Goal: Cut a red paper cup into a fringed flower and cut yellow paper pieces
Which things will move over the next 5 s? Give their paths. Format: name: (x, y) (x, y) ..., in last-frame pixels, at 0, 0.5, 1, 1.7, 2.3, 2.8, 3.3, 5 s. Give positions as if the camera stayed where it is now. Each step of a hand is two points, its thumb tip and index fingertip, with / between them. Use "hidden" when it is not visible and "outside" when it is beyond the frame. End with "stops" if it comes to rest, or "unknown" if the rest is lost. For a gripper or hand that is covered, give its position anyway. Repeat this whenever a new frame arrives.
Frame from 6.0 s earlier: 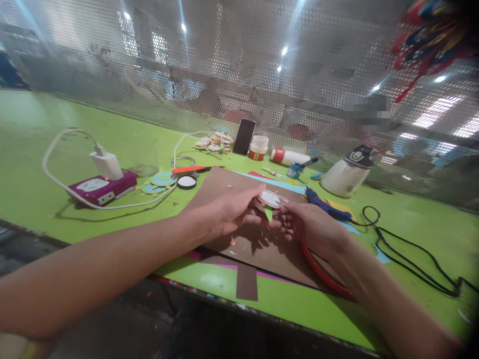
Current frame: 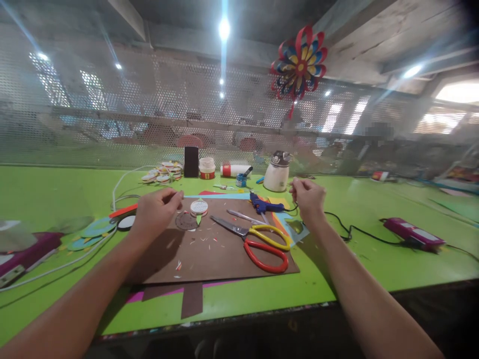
left hand: (183, 194)/(181, 205) (173, 188)/(174, 197) (168, 182)/(173, 193) (124, 177)/(122, 178) (77, 185)/(63, 182) (118, 179)/(112, 178) (182, 197)/(178, 200) (179, 199)/(176, 205)

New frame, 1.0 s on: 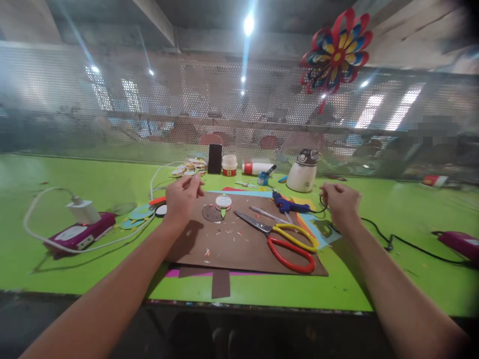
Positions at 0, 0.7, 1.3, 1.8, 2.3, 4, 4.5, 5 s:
left hand: (200, 175)/(204, 186) (164, 170)/(162, 171) (129, 175)/(120, 173) (159, 172)/(154, 171) (210, 190)/(206, 193) (208, 192)/(205, 197) unknown
right hand: (323, 180)/(323, 180) (311, 184)/(311, 183) (308, 187)/(308, 186) (314, 184)/(314, 183) (316, 182)/(316, 182) (320, 180)/(319, 180) (310, 175)/(311, 174) (298, 166)/(300, 164)

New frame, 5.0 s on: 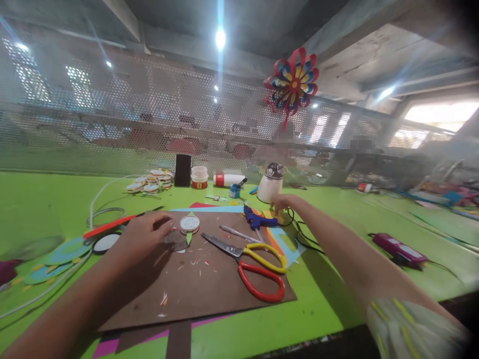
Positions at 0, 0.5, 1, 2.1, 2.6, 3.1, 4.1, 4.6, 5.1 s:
yellow paper piece: (275, 213) (275, 213) (271, 214) (256, 197) (191, 237) (191, 238) (184, 245) (185, 244) (181, 248)
right hand: (266, 181)/(268, 179) (268, 194)/(269, 194) (269, 208)/(270, 207) (259, 197)/(258, 197) (212, 226)/(215, 234) (212, 233)/(214, 242) (207, 246)/(217, 252) stops

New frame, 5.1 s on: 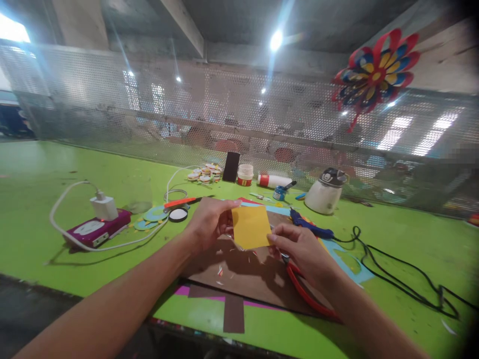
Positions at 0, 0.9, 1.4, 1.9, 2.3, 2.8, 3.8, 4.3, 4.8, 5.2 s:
yellow paper piece: (251, 226) (259, 234) (256, 237) (257, 232) (257, 231) (256, 229) (258, 221) (259, 220) (255, 229) (254, 230)
left hand: (244, 204)/(248, 211) (255, 231)/(250, 233) (254, 232)/(250, 235) (256, 229)/(250, 230) (260, 229)/(259, 228) (252, 227)/(249, 228) (258, 222)/(259, 222) (258, 228)/(262, 220) (252, 228)/(255, 213) (252, 224)/(252, 212)
right hand: (264, 236)/(271, 244) (274, 226)/(275, 230) (272, 226)/(272, 233) (267, 233)/(269, 237) (268, 236)/(268, 236) (275, 222)/(274, 231) (267, 239)/(266, 230) (267, 238)/(266, 233) (276, 226)/(270, 217) (262, 242)/(260, 216)

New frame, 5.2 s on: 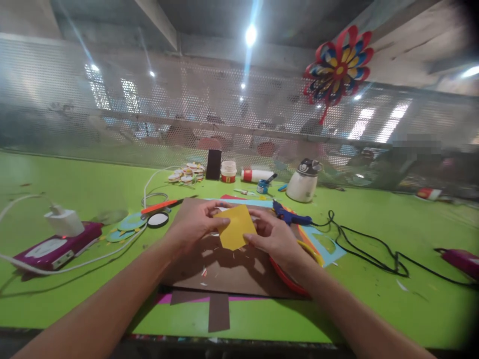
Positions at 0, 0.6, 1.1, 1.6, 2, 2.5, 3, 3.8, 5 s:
yellow paper piece: (236, 226) (235, 209) (218, 194) (218, 190) (216, 170) (213, 177) (221, 195) (217, 199) hidden
scissors with red and yellow handles: (274, 255) (274, 255) (274, 248) (271, 248) (290, 232) (261, 211) (268, 225) (267, 233) (263, 241)
left hand: (233, 221)/(233, 209) (231, 213)/(229, 209) (214, 200)/(214, 199) (213, 190)/(213, 192) (209, 171)/(210, 171) (211, 174)/(211, 171) (217, 190)/(220, 185) (212, 194)/(215, 186) unknown
right hand: (243, 238)/(241, 212) (249, 217)/(247, 215) (288, 258)/(281, 251) (294, 262)/(272, 241) (290, 255)/(279, 229) (264, 220)/(256, 229) (272, 232)/(258, 229) (270, 244)/(256, 237) (263, 235)/(251, 213)

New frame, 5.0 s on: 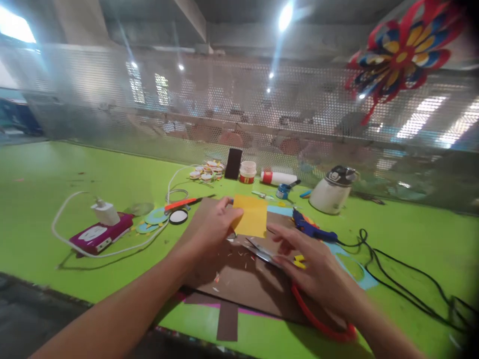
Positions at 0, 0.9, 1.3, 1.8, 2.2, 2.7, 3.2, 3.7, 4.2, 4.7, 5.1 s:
scissors with red and yellow handles: (280, 263) (298, 271) stops
right hand: (280, 254)/(269, 227) (278, 238)/(283, 244) (280, 238)/(285, 233) (282, 237)/(289, 212) (280, 242)/(286, 214) (276, 248)/(281, 218) (275, 249)/(277, 221) (274, 252)/(276, 223) (277, 246)/(278, 227) (272, 247)/(279, 256) (271, 248)/(280, 258)

